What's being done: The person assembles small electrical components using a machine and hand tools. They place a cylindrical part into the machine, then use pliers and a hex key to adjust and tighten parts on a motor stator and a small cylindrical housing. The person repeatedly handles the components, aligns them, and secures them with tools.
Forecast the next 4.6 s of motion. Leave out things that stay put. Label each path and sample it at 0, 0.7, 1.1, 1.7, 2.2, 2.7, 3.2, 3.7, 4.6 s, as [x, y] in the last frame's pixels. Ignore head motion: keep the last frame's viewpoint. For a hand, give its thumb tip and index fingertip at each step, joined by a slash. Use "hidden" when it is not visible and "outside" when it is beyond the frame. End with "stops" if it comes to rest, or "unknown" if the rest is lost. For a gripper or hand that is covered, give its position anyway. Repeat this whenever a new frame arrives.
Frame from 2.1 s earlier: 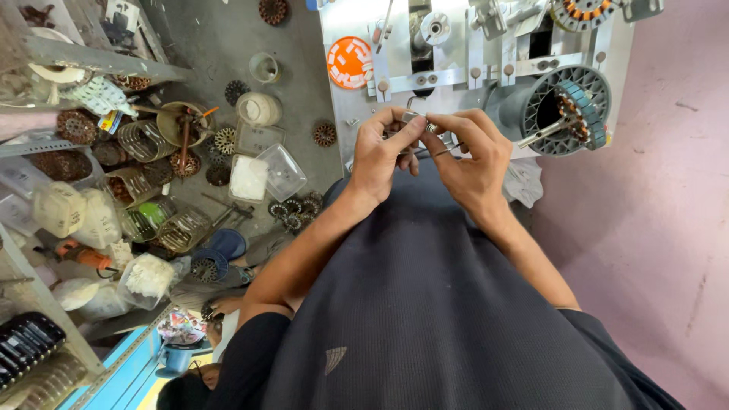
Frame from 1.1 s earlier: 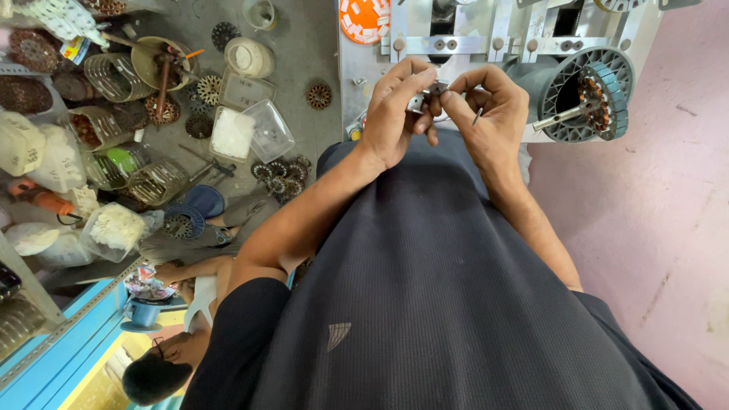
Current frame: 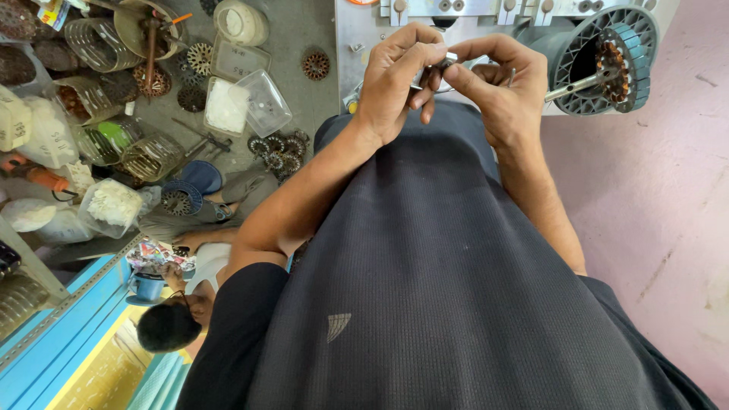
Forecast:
small metal guide block: [435, 68] [433, 85] [441, 97] [435, 99] [437, 90] [438, 94] [442, 101] [446, 105] [433, 88]
thin steel hex key: [509, 77] [500, 124] [481, 154] [476, 153] [502, 95] [484, 107] [476, 119] [491, 141] [450, 105]
left hand: [436, 47]/[440, 56] [435, 30]/[446, 77] [454, 46]/[457, 89] [437, 54]/[448, 87] [427, 41]/[451, 81] [426, 42]/[448, 82] [434, 52]/[454, 91] [438, 60]/[455, 97] [419, 41]/[444, 87]
right hand: [449, 69]/[458, 50] [452, 90]/[465, 78] [457, 104]/[457, 99] [467, 123]/[452, 106] [505, 88]/[514, 87] [476, 98]/[489, 99] [451, 125]/[482, 108] [451, 129]/[479, 118] [465, 108]/[460, 98]

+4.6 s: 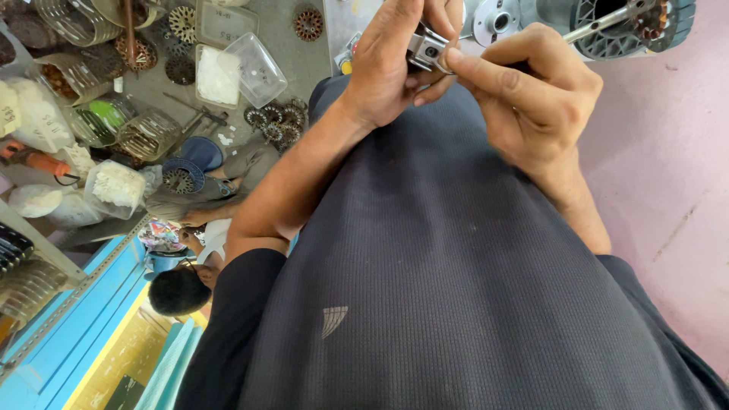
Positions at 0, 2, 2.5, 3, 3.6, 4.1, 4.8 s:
small metal guide block: [427, 49] [411, 48] [415, 46] [422, 54] [395, 13] [407, 1] [403, 0]
thin steel hex key: [447, 68] [469, 52] stops
dark steel hex key: hidden hidden hidden hidden outside [445, 19] [432, 35]
left hand: outside/[440, 46] outside/[414, 24] outside/[424, 27] outside/[425, 31] outside outside outside
right hand: [465, 71]/[459, 59] outside outside outside [521, 11]/outside [462, 32]/outside [441, 61]/[424, 2]

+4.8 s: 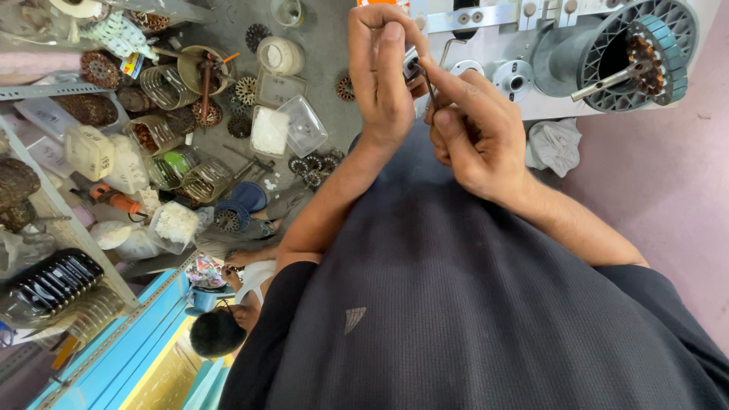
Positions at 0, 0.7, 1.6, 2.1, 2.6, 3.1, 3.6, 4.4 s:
small metal guide block: [410, 64] [409, 55] [412, 52] [417, 46] [397, 35] [444, 61] [620, 95] hidden
dark steel hex key: [431, 89] [434, 80] [425, 87] [425, 76] [462, 88] outside outside outside
copper-wound stator with shaft: [654, 61] [654, 61] [654, 61] [654, 61] [654, 61] [654, 61] [654, 61] [695, 85]
left hand: [388, 26]/[402, 28] [367, 18]/[403, 12] [378, 24]/[398, 14] [401, 19]/[406, 7] [374, 11]/[390, 1] [432, 36]/[448, 49] [603, 60]/[594, 79] [727, 103]/[719, 78]
right hand: [443, 107]/[425, 65] [447, 98]/[429, 58] [430, 105]/[434, 56] [425, 97]/[430, 87] [463, 56]/[456, 46] outside [612, 110]/[686, 85] outside

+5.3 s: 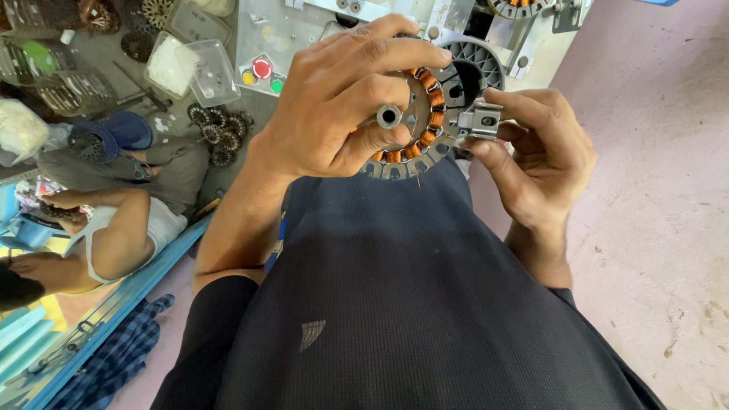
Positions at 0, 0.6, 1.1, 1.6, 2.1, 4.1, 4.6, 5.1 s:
small metal guide block: [481, 120] [440, 145] [424, 88] [445, 115] [519, 131] [533, 100] stops
copper-wound stator with shaft: [408, 114] [351, 129] [355, 87] [381, 99] [443, 106] [472, 105] stops
left hand: [414, 143]/[403, 100] [342, 147]/[333, 115] [341, 3]/[362, 24] [398, 16]/[395, 48] [475, 52]/[469, 50] [563, 33]/outside [602, 19]/outside outside
right hand: [474, 140]/[495, 96] [414, 157]/[442, 110] [409, 82]/[398, 64] [442, 109]/[437, 83] [523, 130]/[540, 116] unknown

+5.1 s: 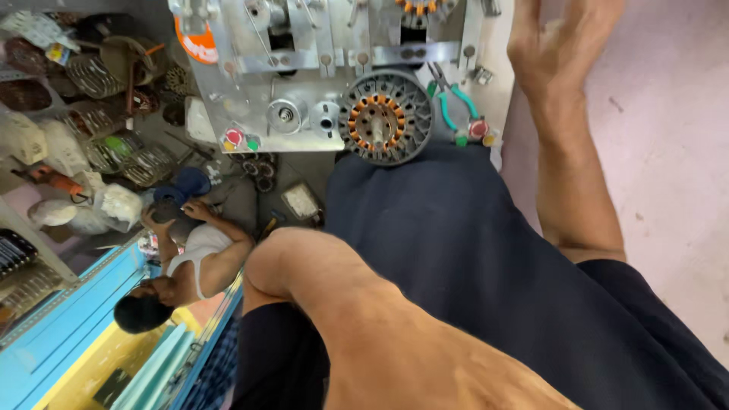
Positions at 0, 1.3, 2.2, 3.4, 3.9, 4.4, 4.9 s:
round slotted metal flange: [326, 121] [326, 121] [326, 121] [326, 121] [312, 121] [238, 168] [211, 161]
left hand: outside outside outside [235, 158]/[229, 151] [210, 158]/[208, 152] [193, 141]/[215, 157] [140, 141]/[164, 167]

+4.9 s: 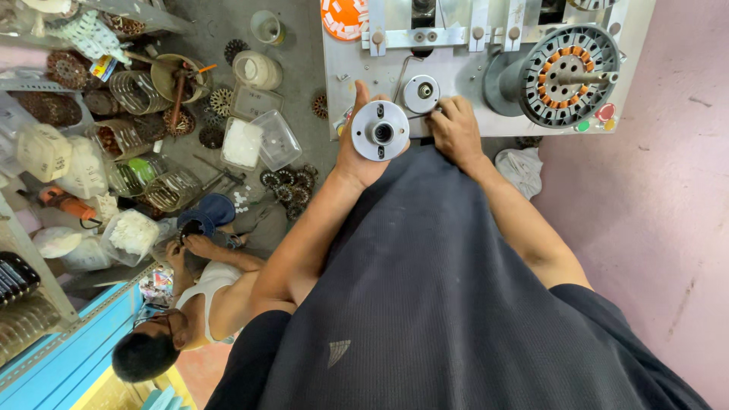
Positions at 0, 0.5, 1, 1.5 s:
thin steel hex key: [424, 114] [440, 106] [423, 99] [427, 107]
round slotted metal flange: [380, 131] [400, 124] [403, 111] [409, 113]
left hand: [355, 86]/[378, 116] [366, 73]/[403, 102] [360, 70]/[401, 89] [380, 59]/[408, 91]
right hand: [431, 122]/[433, 117] [464, 135]/[447, 104] [446, 126]/[424, 89] [453, 146]/[424, 96]

